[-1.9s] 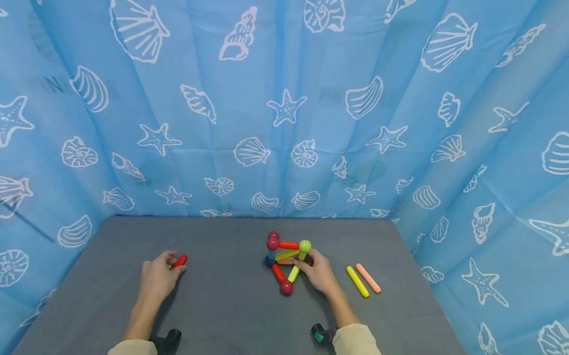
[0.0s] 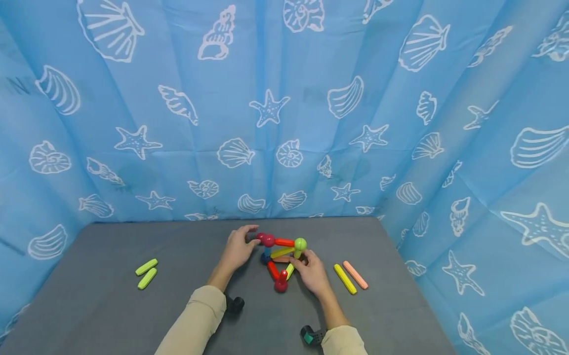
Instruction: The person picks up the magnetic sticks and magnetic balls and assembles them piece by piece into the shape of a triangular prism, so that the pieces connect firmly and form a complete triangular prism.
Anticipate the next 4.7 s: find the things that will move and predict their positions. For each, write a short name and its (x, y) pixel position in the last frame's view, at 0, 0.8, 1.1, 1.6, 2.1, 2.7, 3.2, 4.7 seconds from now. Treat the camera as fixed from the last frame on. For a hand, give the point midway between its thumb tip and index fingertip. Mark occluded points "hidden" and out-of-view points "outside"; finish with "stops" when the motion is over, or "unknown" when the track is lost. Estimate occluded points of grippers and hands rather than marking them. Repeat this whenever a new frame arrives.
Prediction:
magnetic stick and ball frame: (284, 258) (284, 258) (284, 258) (284, 258) (280, 258) (263, 261) stops
short red magnetic stick: (282, 279) (282, 279) (282, 279) hidden hidden (283, 266) stops
red magnetic ball: (261, 238) (248, 232) (278, 259) (284, 266) (283, 266) (284, 258) stops
long yellow magnetic stick: (345, 279) (345, 279) (345, 279) (345, 279) (345, 279) (345, 279) (345, 279) (269, 248)
left hand: (264, 235) (258, 233) (285, 258) (289, 263) (270, 252) (259, 276) stops
right hand: (297, 257) (296, 257) (297, 257) (298, 257) (288, 281) (287, 274) (305, 272) (272, 245)

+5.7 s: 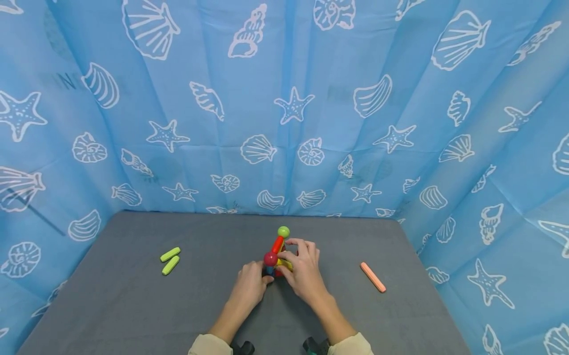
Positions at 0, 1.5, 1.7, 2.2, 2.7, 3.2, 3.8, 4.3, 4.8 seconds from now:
short red magnetic stick: (302, 263) (302, 263) (302, 263) hidden hidden hidden (284, 280) (268, 269) (267, 269)
red magnetic ball: (304, 253) (304, 253) (304, 253) (304, 253) (304, 253) (304, 253) (285, 271) (269, 260) (267, 259)
long yellow magnetic stick: (284, 263) (288, 263) (288, 263) (288, 263) (288, 263) (288, 263) (275, 270) hidden hidden
short lime green magnetic stick: (171, 264) (173, 264) (192, 253) (286, 246) (289, 253) (289, 254) (275, 257) (276, 247) (275, 246)
left hand: (277, 276) (178, 265) (198, 254) (288, 246) (293, 253) (284, 255) (280, 269) (273, 271) (274, 273)
right hand: (282, 263) (300, 270) (300, 270) (300, 271) (300, 267) (301, 267) (301, 264) (302, 274) (346, 266)

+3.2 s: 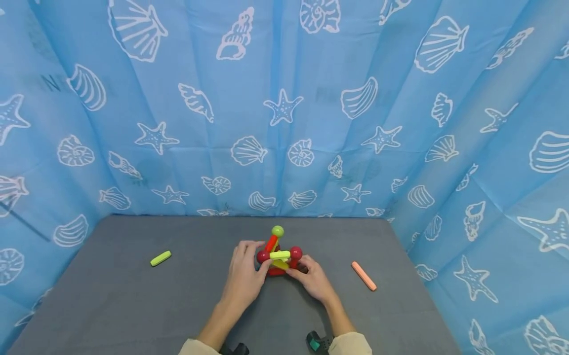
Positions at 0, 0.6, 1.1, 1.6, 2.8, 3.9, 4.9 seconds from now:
short red magnetic stick: hidden (275, 281) (259, 270) stops
red magnetic ball: (296, 253) (276, 271) (260, 261) stops
long yellow magnetic stick: (280, 264) (266, 270) hidden hidden hidden hidden hidden
short lime green magnetic stick: (280, 254) (266, 258) (267, 247) stops
long peach magnetic stick: (364, 276) (364, 276) (364, 276) hidden (283, 239) (272, 267) (275, 268)
left hand: (275, 256) (271, 270) (265, 272) (266, 274) (265, 275) (265, 276) (172, 253)
right hand: (292, 267) (292, 264) (293, 274) (337, 265) (286, 240) (280, 259) (285, 272)

